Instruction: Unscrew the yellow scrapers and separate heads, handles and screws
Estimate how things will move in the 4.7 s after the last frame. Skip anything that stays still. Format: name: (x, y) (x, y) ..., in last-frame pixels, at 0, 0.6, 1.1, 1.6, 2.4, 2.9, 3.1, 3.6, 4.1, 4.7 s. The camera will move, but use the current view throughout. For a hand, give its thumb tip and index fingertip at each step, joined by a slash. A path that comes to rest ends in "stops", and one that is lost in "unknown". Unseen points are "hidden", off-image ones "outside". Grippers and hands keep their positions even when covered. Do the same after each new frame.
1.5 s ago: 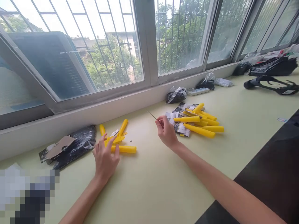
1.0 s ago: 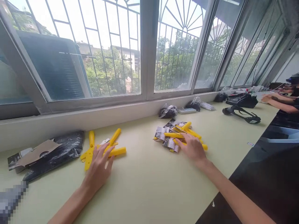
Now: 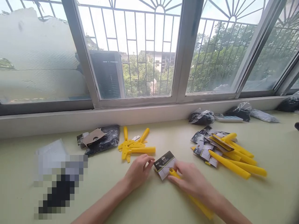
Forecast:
small metal screwdriver: hidden (156, 171) (172, 167) (190, 138) (161, 144) (163, 163) (162, 161) (160, 160) stops
yellow scraper: (186, 189) (173, 179) (161, 164) (157, 159) (157, 161) (159, 156) (156, 155) (152, 151) (149, 148) (149, 144)
printed cardboard sleeve: (165, 165) (158, 173) (168, 169) (181, 137) (99, 131) stops
left hand: (153, 163)/(155, 163) (155, 164)/(149, 168) (150, 154)/(144, 158) (144, 149)/(140, 156) (152, 155)/(149, 154) (154, 160)/(151, 153) (154, 161)/(149, 153) (151, 161)/(147, 153) (148, 159)/(148, 152) (146, 158)/(147, 152)
right hand: (170, 175)/(176, 176) (153, 187)/(163, 179) (178, 168)/(177, 174) (187, 140)/(189, 145) (164, 145)/(161, 146) (167, 165)/(162, 167) (168, 165)/(164, 166) (166, 159)/(166, 169) (165, 164)/(165, 170) (163, 159)/(165, 170)

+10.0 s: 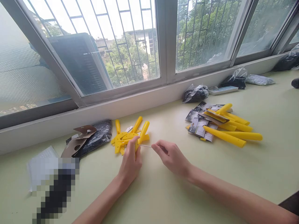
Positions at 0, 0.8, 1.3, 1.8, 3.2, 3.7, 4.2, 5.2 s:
left hand: (140, 148)/(140, 137) (139, 148)/(140, 138) (139, 148)/(140, 138) (139, 148)/(140, 137) (139, 148)/(140, 137) (140, 148)/(141, 137) (140, 147)/(141, 134) (146, 148)/(145, 137)
right hand: (154, 144)/(157, 155) (156, 146)/(156, 150) (154, 148)/(156, 152) (155, 148)/(158, 151) (153, 149)/(156, 153) (155, 146)/(157, 152) (155, 146)/(158, 153) (156, 143)/(160, 149)

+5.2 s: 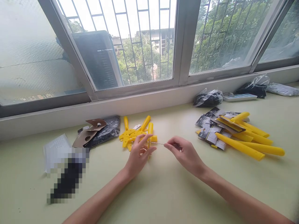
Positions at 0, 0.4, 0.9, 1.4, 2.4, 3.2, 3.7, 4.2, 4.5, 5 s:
small metal screwdriver: (163, 144) (161, 145) (164, 144) (166, 141) (157, 149) (156, 154) stops
yellow scraper: (150, 136) (150, 136) (147, 135) (141, 130) (146, 135) (148, 139) (147, 136) stops
left hand: (154, 147)/(153, 136) (154, 147)/(153, 136) (155, 147)/(155, 137) (145, 139)/(142, 130) (144, 140)/(142, 129) (151, 145)/(146, 134) (151, 146)/(146, 135) (148, 142)/(143, 133) (149, 143)/(144, 133) (146, 140)/(142, 133)
right hand: (165, 143)/(168, 149) (165, 144)/(168, 152) (166, 142)/(170, 149) (168, 140)/(170, 148) (161, 149)/(160, 156) (165, 157)/(159, 159) (159, 151)/(163, 162) (156, 156)/(158, 158) (160, 152)/(163, 163) (159, 154)/(162, 162)

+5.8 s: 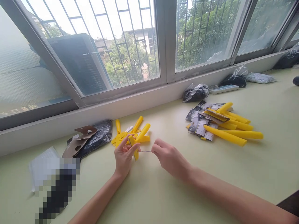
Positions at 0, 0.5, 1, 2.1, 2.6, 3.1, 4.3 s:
small metal screwdriver: (148, 151) (146, 152) (148, 150) (153, 147) stops
left hand: (139, 143)/(135, 136) (139, 142)/(134, 135) (140, 142)/(135, 136) (141, 141)/(142, 140) (143, 145)/(141, 141) (142, 143)/(141, 142) (141, 143)/(139, 143)
right hand: (154, 150)/(155, 158) (150, 154)/(150, 157) (153, 151)/(151, 153) (157, 147)/(154, 148) (155, 148)/(156, 153) stops

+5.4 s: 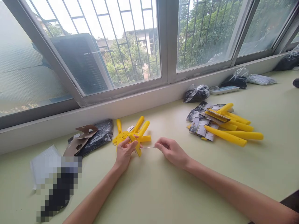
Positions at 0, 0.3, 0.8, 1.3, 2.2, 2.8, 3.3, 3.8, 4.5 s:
left hand: (137, 141)/(138, 138) (139, 142)/(139, 139) (142, 143)/(141, 143) (143, 144)/(138, 148) (143, 143)/(141, 142) (142, 142)/(141, 143) (142, 142)/(141, 142) (143, 143)/(142, 143) (145, 144)/(144, 142)

